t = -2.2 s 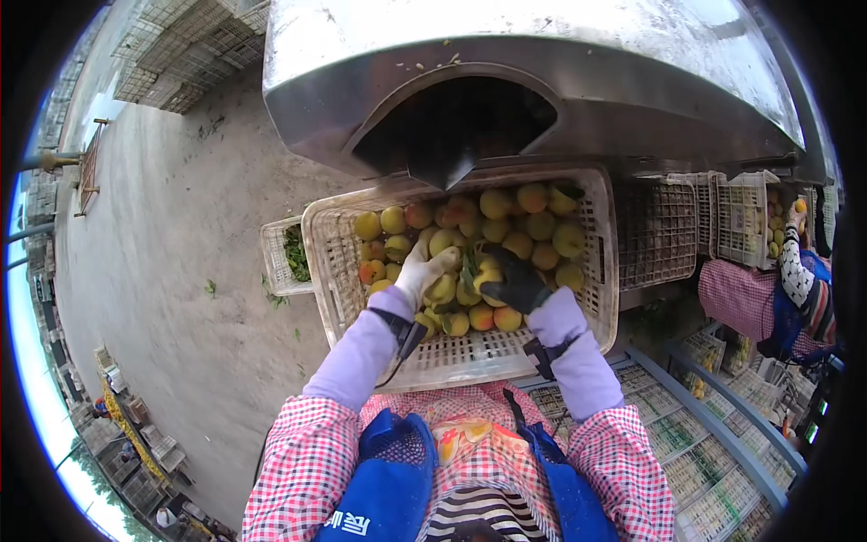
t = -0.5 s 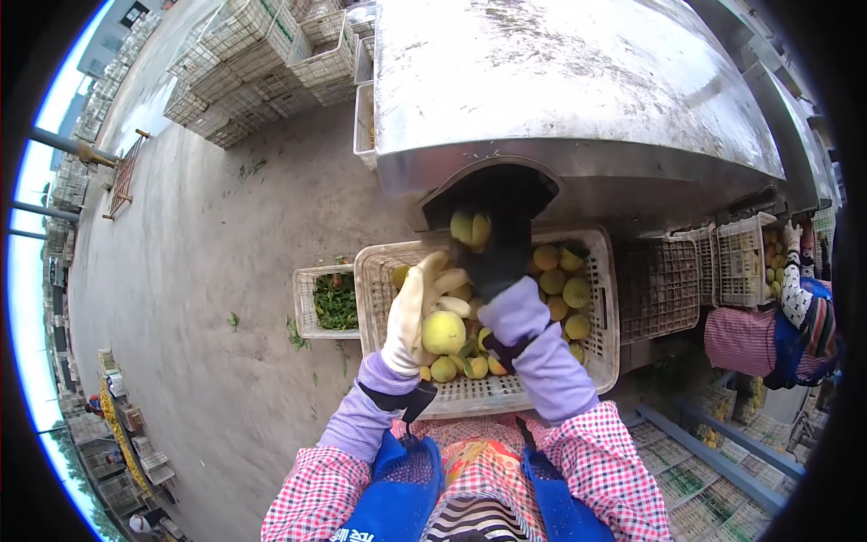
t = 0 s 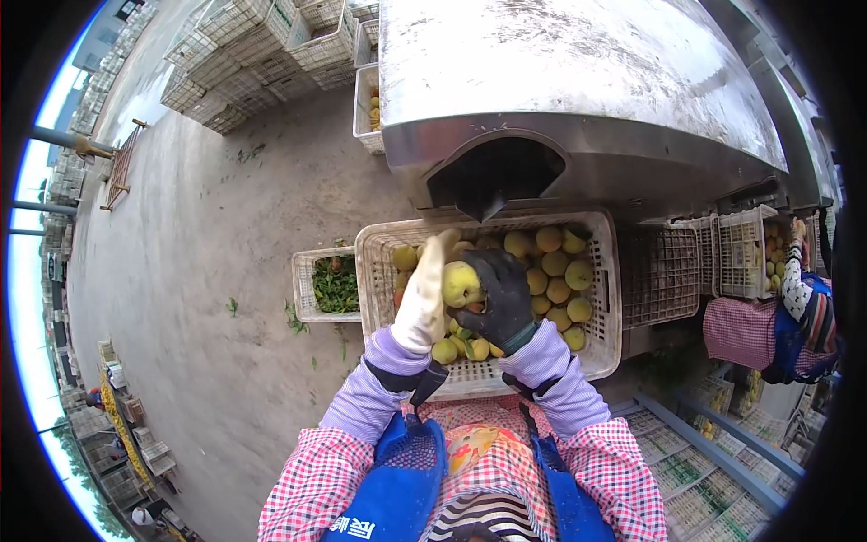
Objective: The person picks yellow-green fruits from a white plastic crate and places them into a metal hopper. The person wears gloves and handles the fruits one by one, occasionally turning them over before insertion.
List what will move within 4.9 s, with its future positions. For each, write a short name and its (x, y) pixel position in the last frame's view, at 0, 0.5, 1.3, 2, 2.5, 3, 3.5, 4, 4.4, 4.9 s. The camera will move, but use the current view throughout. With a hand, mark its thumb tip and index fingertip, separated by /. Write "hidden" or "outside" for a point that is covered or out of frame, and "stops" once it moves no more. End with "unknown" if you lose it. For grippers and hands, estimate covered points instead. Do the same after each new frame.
yellow-green peach: (461, 283) (472, 188) hidden hidden hidden hidden hidden hidden hidden hidden
yellow peach with a crease: hidden hidden hidden hidden (552, 313) (508, 295) (500, 257) hidden hidden hidden
blushed yellow peach with leaves: hidden hidden hidden hidden hidden (478, 343) (464, 320) (439, 300) (465, 275) hidden
left hand: (435, 253)/(455, 232) (412, 239)/(435, 231) (537, 254)/(521, 233) (475, 283)/(478, 286) (514, 294)/(503, 278) (478, 291)/(500, 282) (474, 291)/(477, 267) (416, 250)/(440, 244) (436, 230)/(465, 217) (471, 296)/(461, 277)
right hand: (450, 318)/(463, 254) (450, 225)/(469, 179) (558, 247)/(571, 229) (477, 323)/(486, 296) (552, 331)/(552, 293) (506, 316)/(523, 272) (476, 290)/(524, 228) (471, 226)/(469, 180) (445, 302)/(484, 239) (497, 227)/(506, 193)

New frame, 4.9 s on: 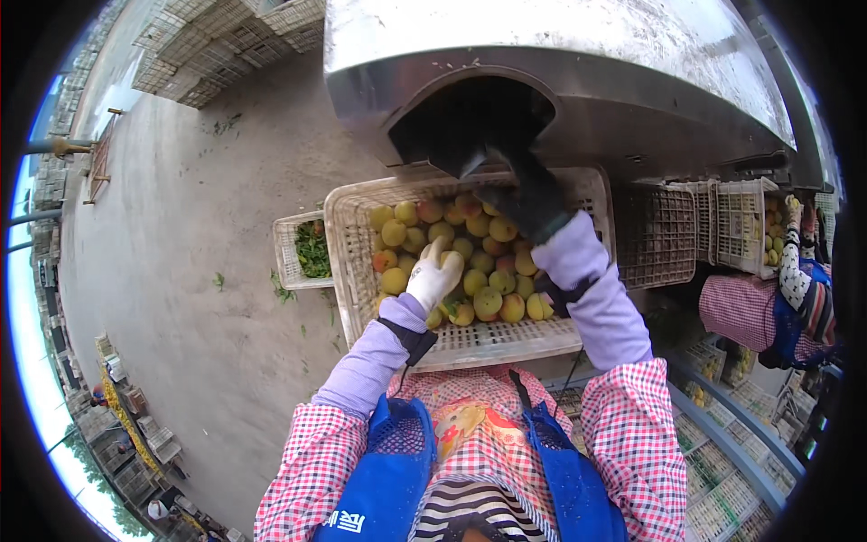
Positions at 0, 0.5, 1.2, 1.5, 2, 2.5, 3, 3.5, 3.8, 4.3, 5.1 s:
yellow-green peach: hidden hidden (469, 172) (462, 113) hidden hidden hidden hidden hidden hidden hidden
yellow-green peach: hidden hidden (422, 253) (426, 245) (453, 242) (460, 234) (463, 168) hidden hidden hidden hidden
yellow-green peach: hidden hidden hidden hidden hidden hidden hidden hidden (493, 292) (451, 298) (438, 242)
left hand: (455, 257)/(444, 237) (459, 266)/(457, 258) (443, 240)/(439, 189) (418, 225)/(418, 190) (433, 215)/(457, 197) (423, 222)/(451, 207) (388, 202)/(402, 180) (501, 301)/(492, 276) (495, 308)/(497, 298) (458, 242)/(491, 250) (422, 220)/(452, 203)
right hand: (481, 184)/(491, 146) (495, 267)/(498, 262) (450, 195)/(490, 149) (450, 199)/(448, 148) (442, 278)/(470, 208) (454, 275)/(496, 212) (443, 186)/(486, 144) (551, 234)/(566, 210) (531, 246)/(547, 220) (468, 298)/(508, 230) (423, 264)/(457, 189)

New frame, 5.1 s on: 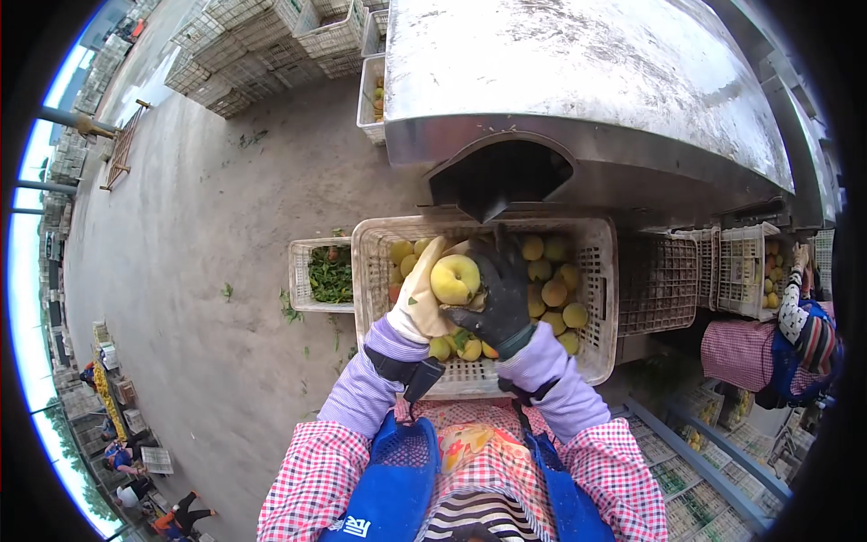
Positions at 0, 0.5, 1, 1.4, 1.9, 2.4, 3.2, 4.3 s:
yellow-green peach: (455, 279) (477, 147) hidden hidden hidden hidden hidden hidden
yellow-green peach: hidden hidden hidden (499, 289) (475, 187) hidden hidden hidden
yellow-green peach: hidden hidden hidden (469, 315) (430, 282) (462, 273) hidden hidden
yellow-orange peach: hidden hidden hidden hidden hidden hidden (539, 267) (500, 294)
left hand: (443, 258)/(469, 245) (442, 252)/(457, 251) (480, 247)/(471, 242) (479, 307)/(489, 274) (419, 249)/(435, 236) (446, 242)/(467, 230) (480, 274)/(477, 259) (481, 284)/(499, 278)
right hand: (441, 298)/(476, 232) (481, 197)/(499, 165) (508, 268)/(510, 240) (486, 311)/(512, 260) (458, 217)/(488, 178) (447, 301)/(479, 239) (536, 271)/(541, 259) (492, 312)/(507, 270)

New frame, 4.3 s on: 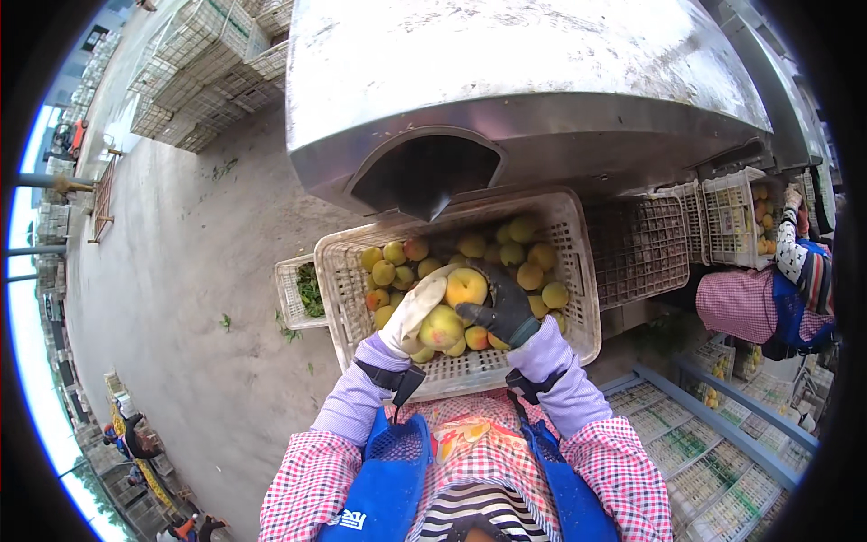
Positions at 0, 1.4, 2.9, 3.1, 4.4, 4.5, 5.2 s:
blushed green peach: (440, 327) (415, 192) hidden hidden hidden hidden hidden
yellow-green peach: hidden hidden (470, 294) (453, 276) (419, 179) (418, 171) hidden
yellow-green peach: hidden hidden (434, 268) (406, 251) (395, 299) (396, 295) (413, 287)
left hand: (439, 283)/(462, 273) (365, 250)/(402, 231) (439, 273)/(424, 249) (410, 256)/(387, 228) (372, 248)/(416, 249) (371, 246)/(415, 246) (414, 276)/(421, 242)
right hand: (459, 308)/(470, 262) (399, 227)/(429, 186) (464, 321)/(487, 267) (431, 304)/(470, 245) (442, 239)/(440, 198) (441, 237)/(440, 195) (402, 320)/(416, 252)

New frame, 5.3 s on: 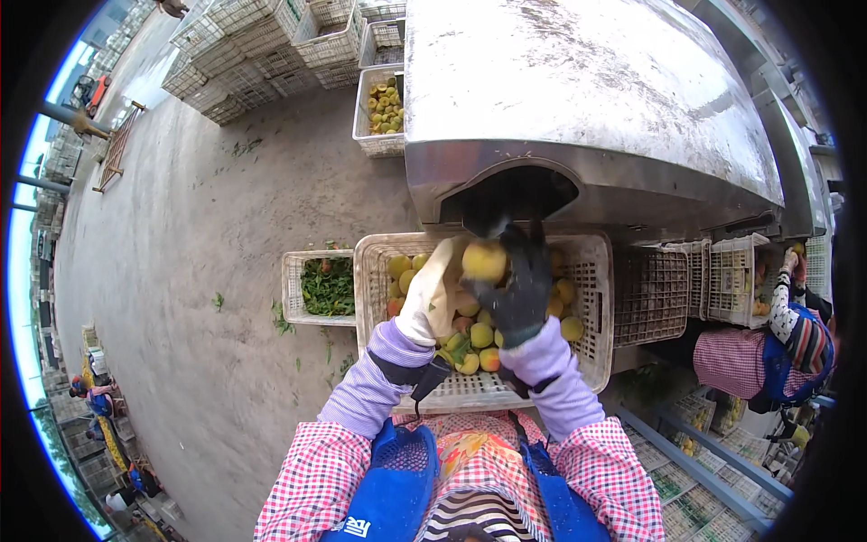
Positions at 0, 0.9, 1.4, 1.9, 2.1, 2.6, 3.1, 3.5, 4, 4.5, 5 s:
yellow-orange peach: hidden (545, 307) (503, 311) (495, 307) (497, 295) (477, 204) hidden hidden hidden hidden hidden
green peach: hidden (506, 329) (478, 346) (468, 348) (471, 342) (447, 310) (472, 282) (493, 179) hidden hidden hidden
yellow peach with leaves: hidden hidden hidden hidden hidden hidden hidden hidden hidden (521, 321) (495, 302)
yellow-orange peach: hidden hidden hidden hidden hidden hidden hidden hidden hidden (489, 345) (465, 343)
left hand: (458, 258)/(475, 243) (510, 337)/(516, 326) (476, 303)/(498, 307) (483, 327)/(492, 297) (477, 306)/(489, 286) (443, 277)/(454, 259) (451, 245)/(478, 247) (445, 262)/(465, 262) (524, 338)/(536, 311) (498, 314)/(516, 315) (461, 304)/(476, 294)
right hand: (469, 273)/(502, 233) (538, 317)/(544, 301) (495, 339)/(520, 300) (479, 338)/(515, 280) (475, 320)/(522, 271) (485, 250)/(491, 219) (457, 307)/(491, 246) (466, 205)/(484, 169) (557, 347)/(563, 331) (513, 331)/(525, 289) (467, 328)/(514, 267)

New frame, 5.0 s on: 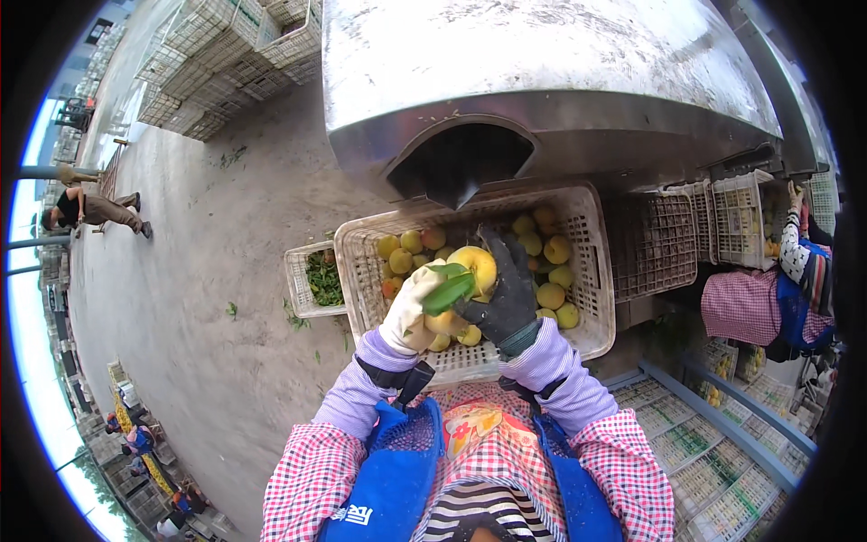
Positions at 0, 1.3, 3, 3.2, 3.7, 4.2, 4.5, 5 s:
yellow-orange peach: (446, 317) (437, 123) hidden hidden hidden hidden hidden hidden
green peach with leaves: hidden hidden (423, 276) (429, 265) (450, 135) hidden hidden hidden
pale green peach: hidden hidden hidden hidden hidden hidden (483, 264) (485, 286)
left hand: (434, 279)/(451, 265) (452, 269)/(454, 252) (396, 248)/(428, 237) (408, 248)/(432, 232) (412, 255)/(428, 242) (445, 291)/(438, 272) (455, 292)/(450, 279) (436, 267)/(463, 259)
right hand: (445, 302)/(485, 232) (465, 216)/(471, 171) (433, 204)/(441, 161) (424, 281)/(448, 214) (443, 179)/(458, 139) (478, 296)/(480, 297) (480, 288)/(480, 249) (472, 315)/(497, 251)

